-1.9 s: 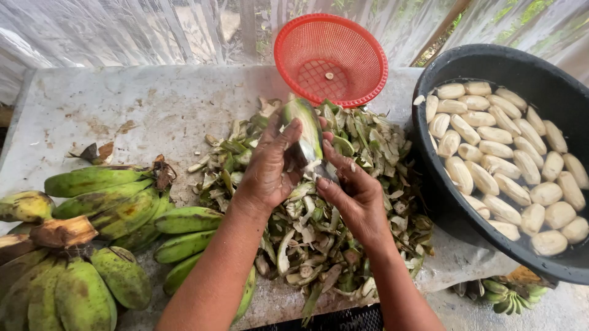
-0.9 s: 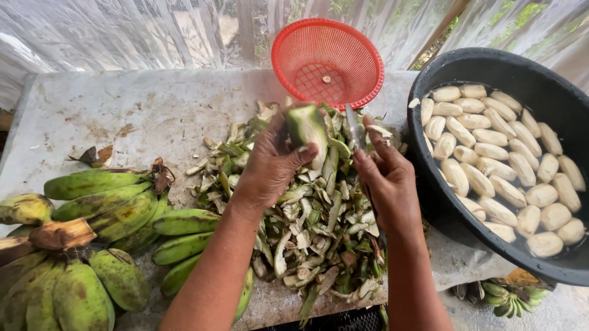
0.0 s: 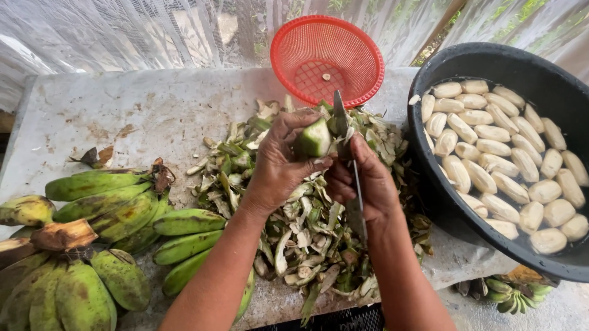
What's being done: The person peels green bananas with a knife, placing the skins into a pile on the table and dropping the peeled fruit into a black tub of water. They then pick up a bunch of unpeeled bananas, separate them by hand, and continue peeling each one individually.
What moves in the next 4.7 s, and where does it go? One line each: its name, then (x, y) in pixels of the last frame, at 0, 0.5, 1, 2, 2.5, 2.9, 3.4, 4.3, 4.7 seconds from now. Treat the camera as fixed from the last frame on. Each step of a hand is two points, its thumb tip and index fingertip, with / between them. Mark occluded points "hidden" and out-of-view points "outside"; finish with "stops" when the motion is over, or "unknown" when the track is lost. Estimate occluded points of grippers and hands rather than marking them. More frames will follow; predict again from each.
green banana: (314, 139) (309, 134) (311, 134) (312, 137) (311, 135) (314, 134) (279, 124) (298, 133) (303, 134)
steel kitchen knife: (350, 165) (335, 175) (335, 179) (326, 174) (333, 180) (348, 176) (349, 184) (324, 170) (331, 182)
left hand: (332, 162)/(319, 124) (309, 144)/(307, 111) (328, 153)/(312, 117) (297, 133)/(306, 116) (314, 140)/(301, 107) (323, 145)/(314, 112) (261, 117)/(276, 103) (279, 122)/(295, 115) (286, 128)/(292, 108)
right hand: (360, 140)/(340, 143) (333, 179)/(332, 139) (336, 159)/(330, 149) (329, 183)/(340, 147) (336, 164)/(330, 153) (358, 142)/(346, 171) (358, 162)/(340, 147) (321, 185)/(325, 141) (327, 167)/(327, 138)

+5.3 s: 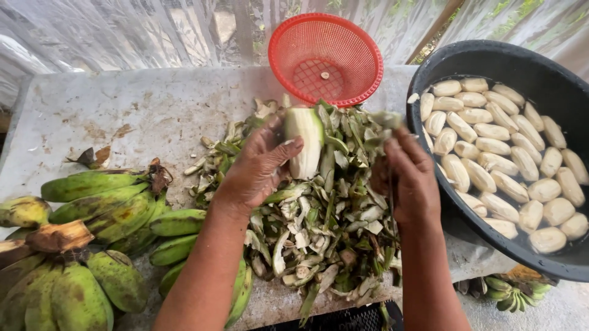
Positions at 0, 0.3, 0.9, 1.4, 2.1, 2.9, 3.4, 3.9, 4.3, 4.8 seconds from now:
green banana: (305, 141) (316, 138) (323, 155) (320, 140) (292, 125) (305, 133) (307, 136) (313, 139) (321, 138) (321, 145)
steel kitchen knife: (390, 175) (337, 167) (348, 174) (348, 181) (376, 188) (324, 176) (336, 187) (381, 191) (337, 166) (343, 170)
left hand: (297, 142)/(303, 114) (319, 156)/(317, 119) (338, 174)/(337, 141) (316, 150)/(316, 112) (277, 125)/(282, 94) (291, 130)/(308, 111) (299, 135)/(296, 102) (304, 138)/(310, 98) (328, 163)/(325, 114) (335, 166)/(331, 119)
right hand: (387, 144)/(383, 119) (341, 177)/(343, 131) (351, 153)/(341, 142) (351, 171)/(342, 140) (391, 151)/(357, 139) (323, 192)/(330, 148) (353, 168)/(332, 166) (374, 155)/(368, 138) (338, 182)/(345, 132) (340, 167)/(342, 134)

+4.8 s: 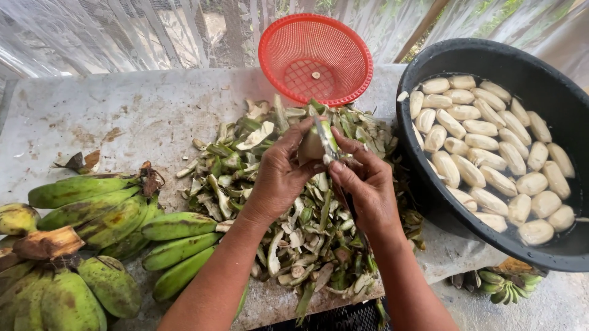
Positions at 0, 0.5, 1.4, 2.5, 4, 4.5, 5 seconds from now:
green banana: (314, 144) (309, 145) (309, 137) (302, 134) (290, 135) stops
steel kitchen knife: (336, 168) (349, 171) (337, 182) (320, 174) (311, 181) (311, 175) (331, 187)
left hand: (328, 164)/(323, 118) (321, 165)/(318, 120) (322, 158)/(312, 113) (296, 144)/(298, 110) (272, 123)/(291, 113) (276, 125)/(292, 116) (279, 128)/(286, 104)
right hand: (333, 165)/(334, 132) (353, 148)/(338, 143) (341, 165)/(335, 148) (319, 189)/(336, 141) (308, 201)/(320, 150) (308, 193)/(312, 155) (329, 175)/(323, 153)

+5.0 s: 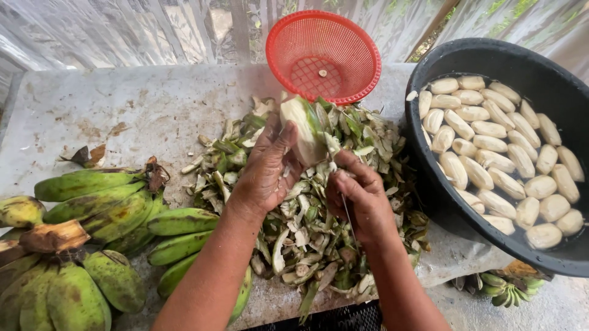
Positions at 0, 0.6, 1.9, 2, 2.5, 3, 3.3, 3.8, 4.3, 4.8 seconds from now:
green banana: (303, 131) (309, 129) (316, 141) (318, 142) (305, 127) (269, 113) (288, 121) (296, 124) (304, 130) (305, 126)
steel kitchen knife: (339, 187) (331, 170) (345, 178) (347, 167) (368, 169) (367, 188) (323, 165) (315, 157) (347, 175) (323, 158)
left hand: (289, 126)/(295, 101) (314, 143)/(303, 101) (328, 154)/(321, 115) (328, 156)/(324, 118) (305, 134)/(304, 107) (254, 108)/(265, 91) (274, 117)/(284, 100) (281, 121)/(295, 109) (294, 130)/(302, 103) (302, 140)/(303, 105)
right hand: (338, 174)/(331, 152) (332, 161)/(328, 138) (342, 149)/(338, 143) (347, 142)/(341, 140) (377, 145)/(359, 135) (368, 154)/(364, 132) (322, 180)/(338, 128) (318, 171)/(321, 136) (358, 161)/(338, 152) (321, 168)/(324, 119)

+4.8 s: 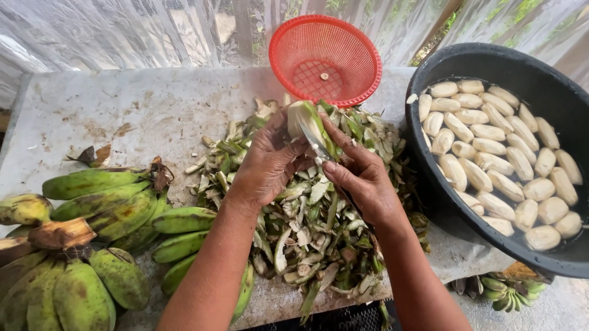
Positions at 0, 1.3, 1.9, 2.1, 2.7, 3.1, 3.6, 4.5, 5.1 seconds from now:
green banana: (307, 127) (285, 114) (293, 121) (290, 121) (293, 122) (298, 125) (299, 125) (304, 131) (302, 136)
steel kitchen knife: (325, 158) (369, 170) (321, 158) (328, 155) (308, 164) (312, 159) (348, 183) (338, 175) (338, 141)
left hand: (304, 141)/(306, 107) (269, 117)/(272, 86) (281, 120)/(283, 93) (280, 118)/(278, 93) (280, 118)/(282, 98) (285, 124)/(285, 100) (285, 122)/(291, 94) (291, 126)/(299, 105) (282, 120)/(294, 100)
right hand: (323, 168)/(326, 121) (380, 143)/(360, 124) (319, 177)/(342, 139) (323, 172)/(345, 155) (306, 181)/(326, 129) (313, 178)/(320, 139) (346, 158)/(330, 128) (351, 162)/(334, 155) (338, 157)/(348, 124)

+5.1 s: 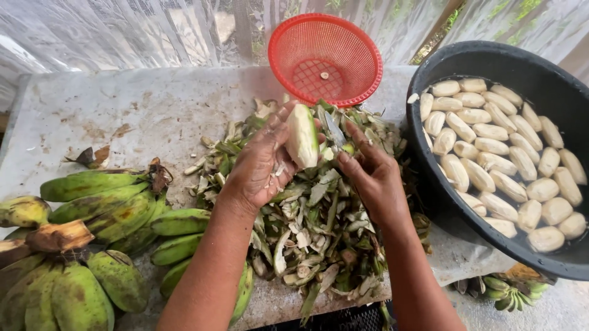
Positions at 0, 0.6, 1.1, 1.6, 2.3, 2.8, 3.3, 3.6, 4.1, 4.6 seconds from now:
green banana: (303, 136) (304, 135) (301, 128) (288, 128) (304, 153) (313, 148) (309, 146) (309, 152) (309, 153) (313, 165)
steel kitchen knife: (340, 141) (317, 161) (343, 179) (324, 157) (332, 151) (328, 154) (359, 170) (325, 160) (363, 182) (358, 195)
left hand: (282, 120)/(295, 99) (288, 128)/(298, 106) (287, 123)/(291, 96) (271, 116)/(287, 102) (297, 135)/(313, 125) (303, 138)/(319, 120) (294, 128)/(318, 113) (295, 134)/(314, 123) (306, 140)/(322, 123) (313, 158)/(318, 141)
right hand: (339, 157)/(350, 124) (323, 176)/(321, 145) (358, 150)/(343, 176) (328, 178)/(347, 130) (335, 167)/(333, 137) (333, 172)/(343, 122) (365, 148)/(345, 124) (328, 178)/(342, 126) (360, 162)/(346, 128) (350, 165)/(335, 143)

